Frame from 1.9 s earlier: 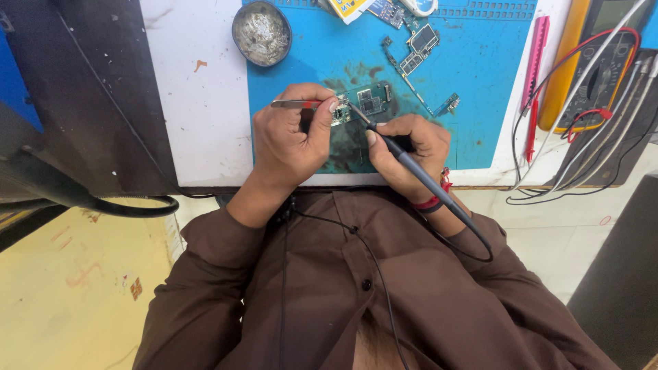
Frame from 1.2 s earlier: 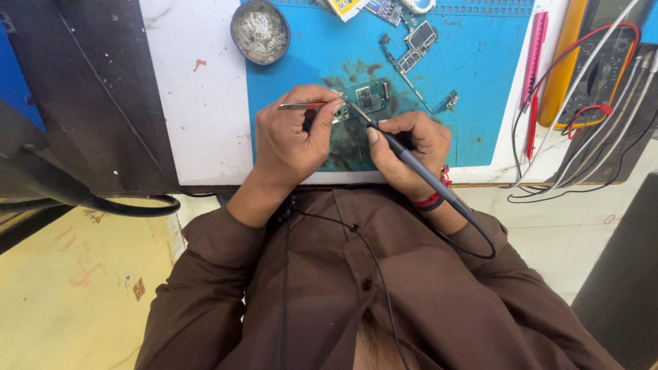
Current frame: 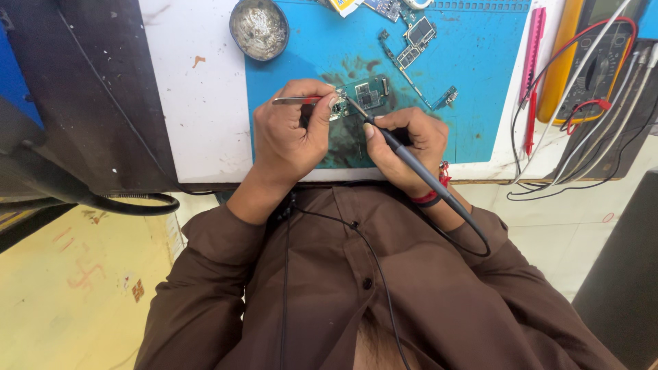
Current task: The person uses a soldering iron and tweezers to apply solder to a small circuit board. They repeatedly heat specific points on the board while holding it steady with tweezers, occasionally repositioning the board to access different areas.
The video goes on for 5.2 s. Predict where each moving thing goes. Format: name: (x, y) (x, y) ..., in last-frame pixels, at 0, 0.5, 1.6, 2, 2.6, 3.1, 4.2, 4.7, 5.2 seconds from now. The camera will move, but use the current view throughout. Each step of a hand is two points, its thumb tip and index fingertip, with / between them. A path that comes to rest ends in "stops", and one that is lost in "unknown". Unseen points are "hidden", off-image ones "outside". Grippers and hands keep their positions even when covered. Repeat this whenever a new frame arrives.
black and gray soldering iron: (403, 152) (403, 153) (403, 152) (401, 151) (401, 149) (401, 151) (401, 152) (402, 151) (424, 149)
right hand: (371, 124)/(382, 124) (371, 126)/(382, 124) (371, 124)/(382, 123) (369, 123)/(380, 121) (370, 122)/(381, 120) (370, 123)/(381, 122) (370, 125)/(381, 123) (371, 125)/(382, 124) (393, 116)/(395, 101)

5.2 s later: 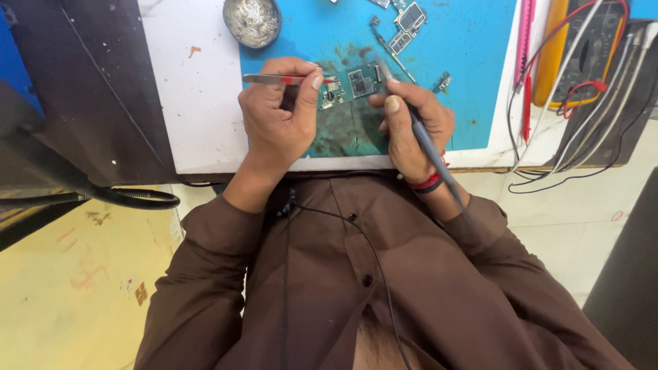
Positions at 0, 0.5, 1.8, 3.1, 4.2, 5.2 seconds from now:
black and gray soldering iron: (419, 132) (399, 123) (395, 100) (400, 131) stops
red and silver tweezers: (289, 79) (271, 94) (264, 98) (301, 82) (294, 80) (295, 82)
small green circuit board: (347, 85) (349, 99) (335, 33) stops
left hand: (317, 73)/(312, 70) (300, 85)/(292, 78) (291, 91)/(283, 82) (325, 77)/(320, 72) stops
right hand: (387, 99)/(389, 84) (368, 109)/(374, 68) (366, 71)/(378, 35) (369, 104)/(380, 97) (367, 106)/(375, 97) (362, 107)/(372, 98)

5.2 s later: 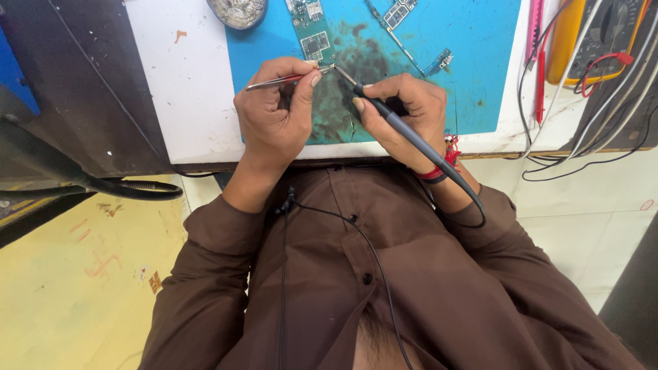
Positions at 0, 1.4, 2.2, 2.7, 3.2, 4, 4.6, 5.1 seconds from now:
black and gray soldering iron: (396, 121) (396, 123) (397, 124) (397, 124) (403, 123) (357, 89) (387, 97) (379, 93)
red and silver tweezers: (287, 79) (294, 85) (293, 85) (293, 85) (285, 82) (239, 79) (303, 11) (298, 58)
small green circuit board: (311, 29) (311, 29) (311, 29) (311, 29) (311, 29) (313, 47) (319, 55) (330, 71)
left hand: (315, 71)/(309, 66) (320, 76)/(313, 73) (320, 75)/(313, 71) (319, 76)/(312, 72) (315, 74)/(306, 67) (259, 71)/(246, 58) (312, 31)/(296, 42) (311, 69)/(303, 70)
right hand: (359, 102)/(370, 91) (358, 103)/(369, 92) (361, 103)/(371, 94) (359, 102)/(372, 94) (367, 98)/(379, 88) (351, 72)/(345, 38) (350, 87)/(372, 47) (357, 76)/(362, 45)

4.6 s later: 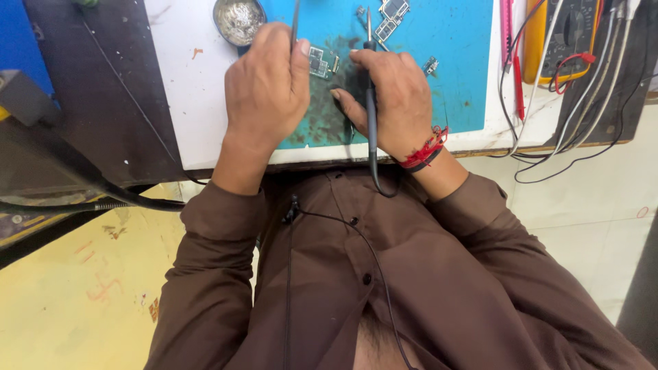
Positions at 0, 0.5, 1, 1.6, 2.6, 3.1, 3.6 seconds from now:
black and gray soldering iron: (371, 98) (364, 94) (379, 86) (394, 95) (386, 97) stops
red and silver tweezers: (295, 26) (291, 66) (280, 90) (275, 56) stops
small green circuit board: (307, 57) (318, 74) (327, 71) stops
left hand: (303, 41)/(290, 52) (303, 74)/(297, 76) (300, 84)/(307, 70) (301, 57)/(295, 37) (306, 53)/(303, 44) stops
right hand: (339, 91)/(355, 54) (344, 81)/(346, 53) (356, 62)/(358, 37) (362, 72)/(370, 65) (356, 75)/(363, 69) (355, 77)/(362, 71) (352, 80)/(359, 74)

